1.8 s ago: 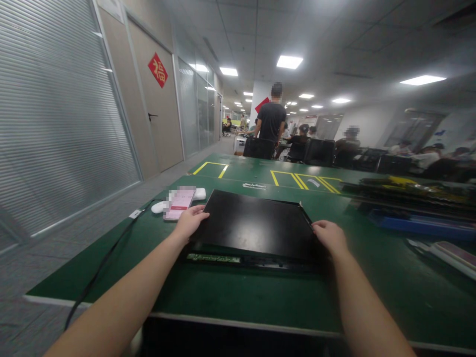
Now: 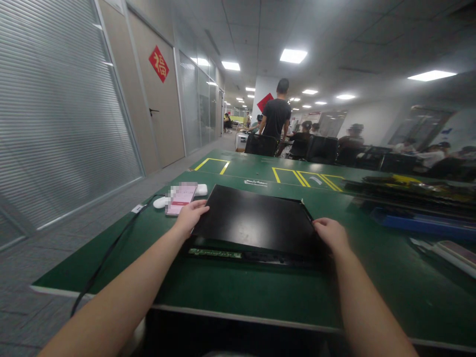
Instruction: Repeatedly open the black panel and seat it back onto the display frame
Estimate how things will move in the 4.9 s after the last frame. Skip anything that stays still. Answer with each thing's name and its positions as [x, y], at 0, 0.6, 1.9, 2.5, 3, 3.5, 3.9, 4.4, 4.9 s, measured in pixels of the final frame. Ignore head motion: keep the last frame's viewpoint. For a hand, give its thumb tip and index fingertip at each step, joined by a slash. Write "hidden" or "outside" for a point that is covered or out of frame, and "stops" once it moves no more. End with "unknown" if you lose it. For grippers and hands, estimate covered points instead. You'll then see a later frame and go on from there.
left hand: [212, 208]/[210, 202] [212, 216]/[210, 210] [211, 217]/[211, 213] [211, 219]/[211, 214] [222, 236]/[226, 217] [222, 250]/[235, 231] [223, 250]/[235, 234] [222, 250]/[233, 238] [222, 249]/[233, 240]
right hand: [317, 225]/[313, 224] [317, 225]/[313, 224] [317, 225]/[314, 226] [318, 225]/[314, 226] [310, 225]/[304, 221] [300, 231]/[293, 224] stops

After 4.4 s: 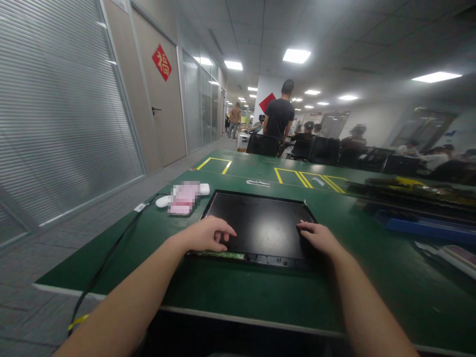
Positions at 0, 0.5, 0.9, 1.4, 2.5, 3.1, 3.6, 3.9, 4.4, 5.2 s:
left hand: [225, 251]/[236, 238] [224, 250]/[235, 240] [226, 249]/[235, 240] [209, 219]/[205, 215] [210, 213]/[215, 206] [212, 209]/[214, 200] [215, 206]/[207, 198] [216, 213]/[209, 199] [218, 215]/[216, 203] [218, 212]/[217, 200]
right hand: [303, 233]/[296, 226] [303, 233]/[296, 226] [303, 232]/[296, 226] [318, 227]/[316, 223] [317, 229]/[314, 226] [316, 229]/[314, 226] [316, 229]/[313, 229] stops

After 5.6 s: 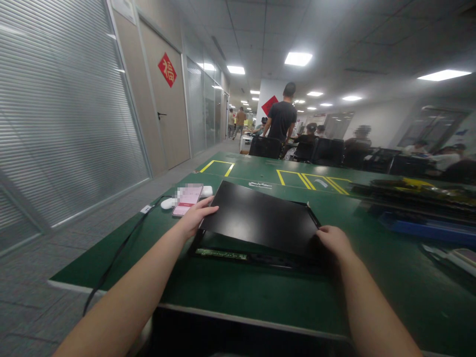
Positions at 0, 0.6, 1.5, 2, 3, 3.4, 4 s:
flat black panel: [263, 215] [264, 208] [265, 208] hidden hidden hidden [341, 217]
left hand: [220, 209]/[222, 197] [220, 206]/[221, 189] [205, 199]/[212, 190] [215, 204]/[214, 201] [218, 221]/[221, 214] [218, 221]/[220, 215] [215, 222]/[220, 214]
right hand: [318, 232]/[315, 233] [319, 224]/[318, 226] [327, 215]/[322, 217] unknown

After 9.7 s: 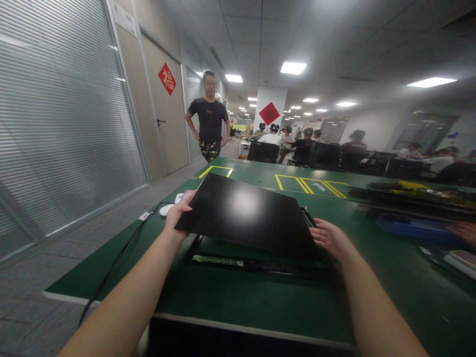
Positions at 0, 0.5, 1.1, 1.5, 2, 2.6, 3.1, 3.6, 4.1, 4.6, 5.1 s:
flat black panel: [248, 212] [249, 213] [251, 216] [254, 217] [255, 220] [257, 223] stops
left hand: [192, 209]/[201, 191] [203, 199]/[205, 192] [205, 204]/[206, 194] [210, 207]/[212, 196] [213, 211]/[215, 200] [217, 215]/[217, 203] stops
right hand: [315, 227]/[313, 220] [317, 227]/[317, 220] [320, 225]/[317, 221] [326, 223]/[321, 222] [327, 224]/[323, 225] [324, 228]/[322, 229] [322, 232]/[320, 233] stops

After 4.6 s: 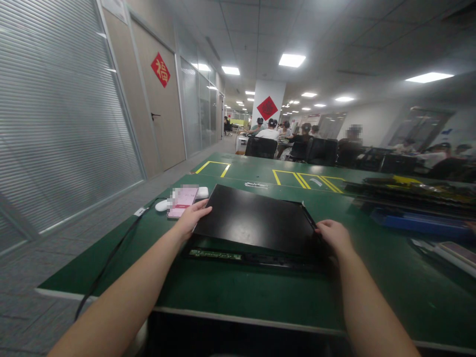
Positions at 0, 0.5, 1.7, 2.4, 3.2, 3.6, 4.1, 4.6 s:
left hand: [215, 209]/[215, 200] [216, 210]/[215, 202] [216, 211]/[215, 203] [214, 220]/[212, 217] [212, 221]/[210, 216] [212, 223]/[210, 217] [213, 224]/[211, 217] [225, 249]/[234, 229]

